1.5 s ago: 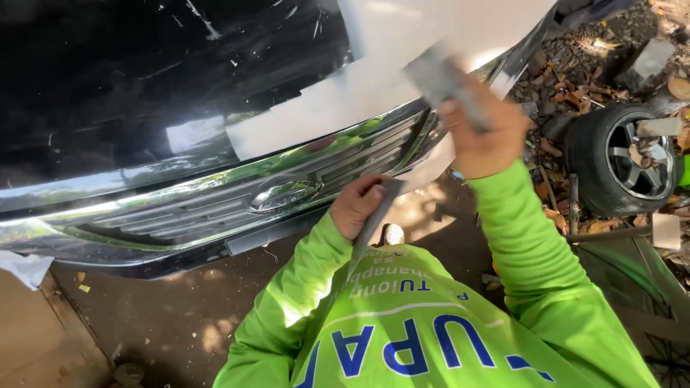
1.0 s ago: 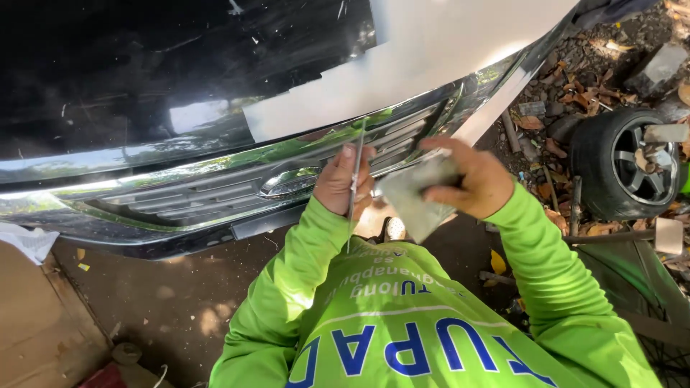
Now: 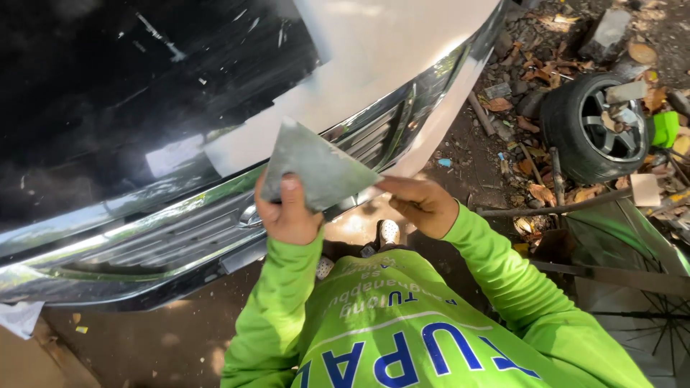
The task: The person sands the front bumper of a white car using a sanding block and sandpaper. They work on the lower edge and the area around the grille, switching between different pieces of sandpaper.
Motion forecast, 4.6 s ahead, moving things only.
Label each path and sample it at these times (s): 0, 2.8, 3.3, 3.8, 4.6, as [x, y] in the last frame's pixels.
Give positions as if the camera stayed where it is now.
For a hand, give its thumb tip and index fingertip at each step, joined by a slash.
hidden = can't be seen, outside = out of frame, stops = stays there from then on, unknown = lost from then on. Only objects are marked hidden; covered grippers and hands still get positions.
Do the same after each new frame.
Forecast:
metal putty spreader with dark grip: [309, 167] hidden hidden [380, 104] [418, 76]
metal putty spreader with dark grip: [374, 190] outside outside outside [508, 5]
right hand: [399, 201]/[378, 181] outside outside [525, 0]/outside [533, 32]/outside

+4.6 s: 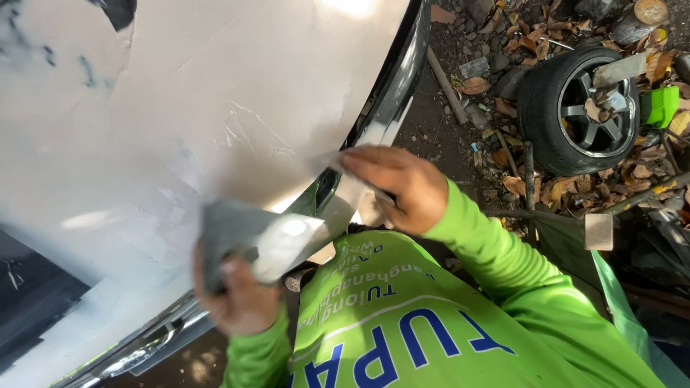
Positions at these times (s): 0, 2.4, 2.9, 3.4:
metal putty spreader with dark grip: [253, 241] hidden [240, 282] [235, 318]
metal putty spreader with dark grip: [343, 169] outside hidden hidden
right hand: [381, 198]/[347, 156] outside unknown

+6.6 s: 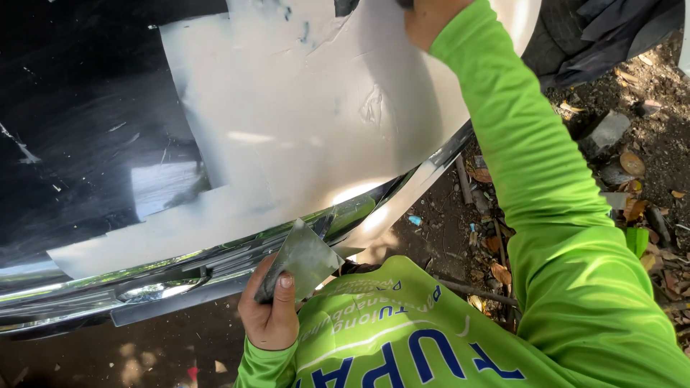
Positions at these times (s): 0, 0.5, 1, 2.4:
metal putty spreader with dark grip: [301, 263] [286, 275] [297, 265] [298, 270]
metal putty spreader with dark grip: [404, 3] [388, 21] [388, 121] [469, 113]
left hand: [287, 278]/[280, 256] [272, 291]/[267, 268] [283, 279]/[280, 258] [287, 285]/[283, 262]
right hand: [411, 11]/[406, 2] [409, 30]/[392, 13] [404, 146]/[373, 115] [467, 135]/[466, 105]

